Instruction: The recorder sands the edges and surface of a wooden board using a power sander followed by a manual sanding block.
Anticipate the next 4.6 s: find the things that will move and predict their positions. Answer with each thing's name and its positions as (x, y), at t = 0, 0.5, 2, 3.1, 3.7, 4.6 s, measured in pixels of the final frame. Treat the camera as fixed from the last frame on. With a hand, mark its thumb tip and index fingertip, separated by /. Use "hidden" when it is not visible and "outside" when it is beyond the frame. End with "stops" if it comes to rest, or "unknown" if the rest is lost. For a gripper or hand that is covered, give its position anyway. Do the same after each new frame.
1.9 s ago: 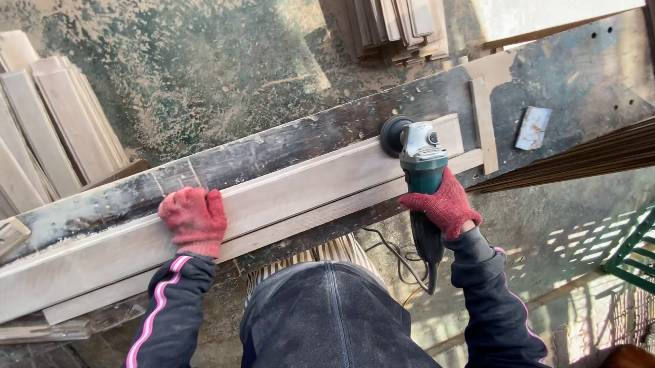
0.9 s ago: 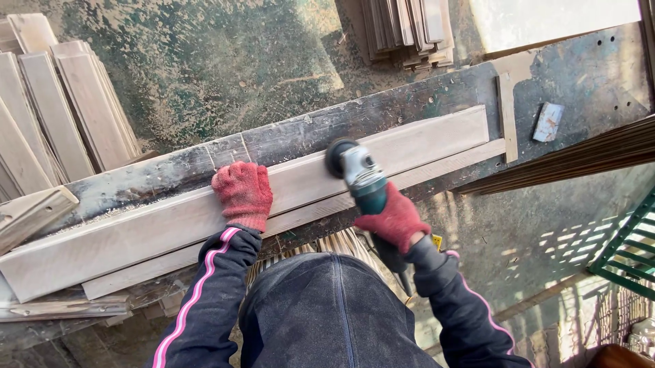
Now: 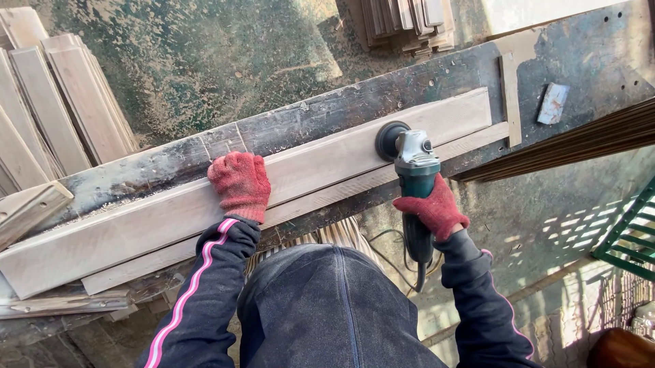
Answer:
teal and silver power sander: (417, 179) (386, 186) (380, 193) (363, 200) (342, 197) (376, 186)
left hand: (263, 158)/(252, 165) (261, 157)/(250, 165) (263, 157)/(252, 163) (254, 154)/(245, 147) (242, 157)/(235, 142) (240, 157)/(235, 142)
right hand: (383, 205)/(409, 185) (362, 212)/(387, 187) (353, 218)/(379, 191) (334, 227)/(362, 204) (318, 225)/(345, 197) (341, 210)/(370, 187)

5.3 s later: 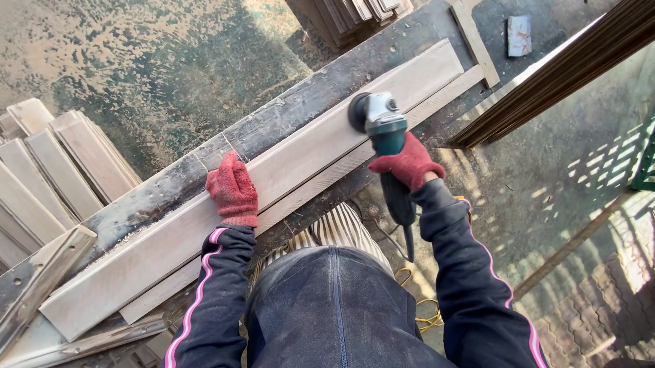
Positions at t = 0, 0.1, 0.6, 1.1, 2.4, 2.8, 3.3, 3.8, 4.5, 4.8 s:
teal and silver power sander: (388, 139) (388, 141) (327, 197) (416, 130) (424, 135) (435, 133) (458, 113) (483, 102) (461, 121) (455, 120)
long wide pale wooden board: (264, 182) (264, 182) (273, 176) (267, 184) (319, 176) stops
left hand: (241, 164)/(236, 153) (241, 164)/(237, 153) (236, 167)/(238, 157) (253, 160)/(239, 161) (457, 128)/(433, 132) (467, 125)/(441, 130) (492, 108)/(466, 115) (518, 102)/(490, 105) (500, 114)/(472, 120) (491, 115)/(463, 120)
right hand: (359, 168)/(382, 146) (362, 172)/(385, 149) (326, 226)/(338, 194) (399, 159)/(412, 135) (444, 186)/(434, 136) (452, 185)/(442, 139) (468, 166)/(460, 125) (485, 155)/(479, 121) (475, 174)/(462, 133) (471, 173)/(459, 135)

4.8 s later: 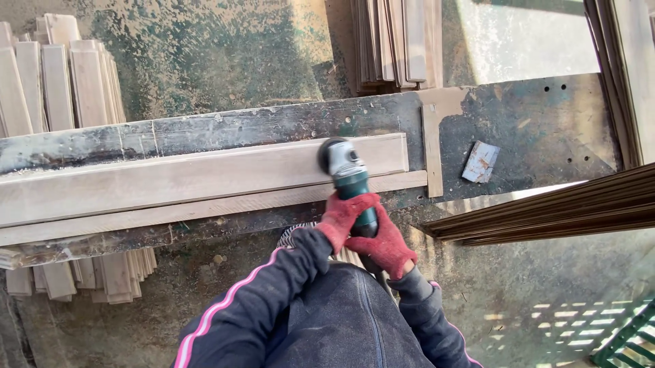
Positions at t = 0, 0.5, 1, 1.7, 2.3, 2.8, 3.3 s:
teal and silver power sander: (352, 185) (352, 194) (387, 189) (321, 192) (291, 187) (330, 186) (399, 175)
left hand: (381, 197)/(367, 189) (379, 200)/(366, 201) (409, 206)/(397, 195) (349, 201)/(338, 195) (321, 191)/(312, 187) (360, 197)/(348, 190) (427, 194)/(409, 182)
right hand: (337, 243)/(360, 203) (341, 251)/(361, 217) (357, 240)/(383, 220) (309, 252)/(332, 215) (283, 247)/(309, 199) (320, 242)/(342, 205) (370, 227)/(396, 207)

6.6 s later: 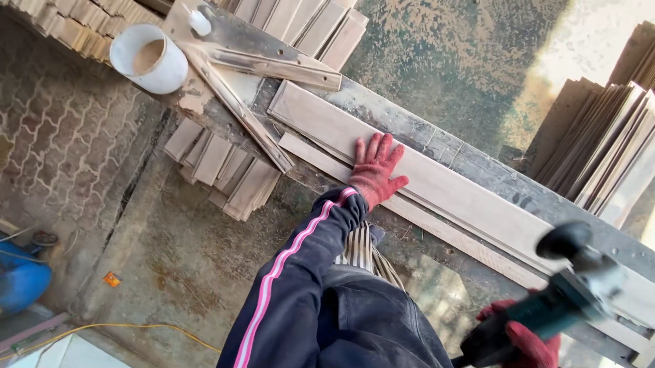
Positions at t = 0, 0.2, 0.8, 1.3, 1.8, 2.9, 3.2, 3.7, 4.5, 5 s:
teal and silver power sander: (548, 307) (468, 240) (382, 185) (369, 180) (342, 156) (347, 156) (362, 164) (320, 153) (318, 152) (322, 147)
left hand: (410, 176)/(399, 144) (429, 230)/(447, 214) (382, 206)/(392, 199) (385, 199)/(383, 192) (361, 174)/(360, 171) (366, 174)/(365, 171) (380, 183)/(378, 179) (341, 160)/(337, 162) (339, 159)/(337, 164) (343, 160)/(341, 158)
right hand: (504, 320)/(519, 284) (437, 271)/(446, 246) (351, 223)/(371, 205) (326, 200)/(355, 189) (299, 183)/(328, 166) (306, 186)/(336, 173) (316, 190)/(345, 184) (284, 183)/(313, 167) (286, 184)/(313, 166) (288, 179)/(316, 162)

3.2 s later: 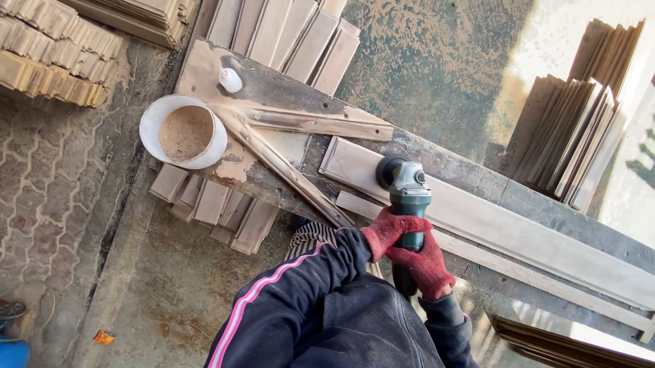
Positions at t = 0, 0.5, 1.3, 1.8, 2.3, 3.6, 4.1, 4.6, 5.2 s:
teal and silver power sander: (409, 206) (371, 202) (366, 198) (368, 192) (380, 195) (389, 196) (451, 225) (351, 192) (461, 247)
left hand: (426, 223)/(416, 213) (397, 210)/(381, 203) (391, 206)/(378, 203) (393, 205)/(381, 197) (403, 203)/(392, 201) (406, 210)/(392, 197) (463, 248)/(452, 231) (374, 202)/(353, 191) (472, 266)/(461, 250)
right hand: (376, 247)/(399, 232) (344, 244)/(366, 217) (344, 243)/(364, 216) (345, 237)/(365, 210) (348, 237)/(369, 212) (365, 229)/(387, 205) (408, 256)/(427, 252) (331, 233)/(360, 194) (420, 272)/(436, 268)

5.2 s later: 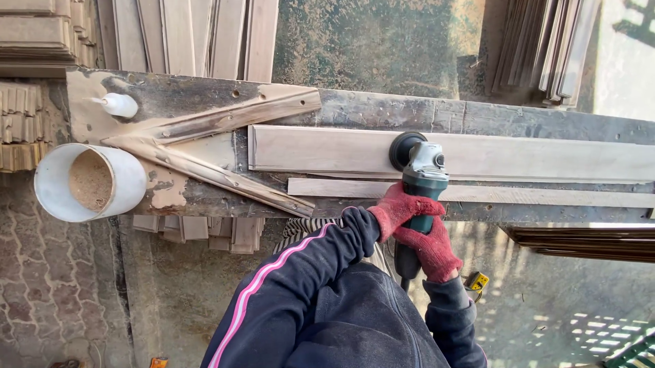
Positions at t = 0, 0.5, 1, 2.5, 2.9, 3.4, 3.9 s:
teal and silver power sander: (423, 188) (326, 195) (308, 184) (312, 163) (404, 180) (283, 190) (394, 191)
left hand: (439, 204)/(427, 189) (352, 199)/(343, 189) (319, 195)/(321, 177) (340, 166)/(327, 158) (412, 202)/(411, 187) (311, 185)/(295, 184) (410, 205)/(400, 191)
right hand: (388, 232)/(407, 218) (313, 249)/(333, 203) (284, 241)/(303, 197) (295, 218)/(311, 183) (387, 228)/(395, 209) (276, 246)/(295, 199) (359, 236)/(381, 221)

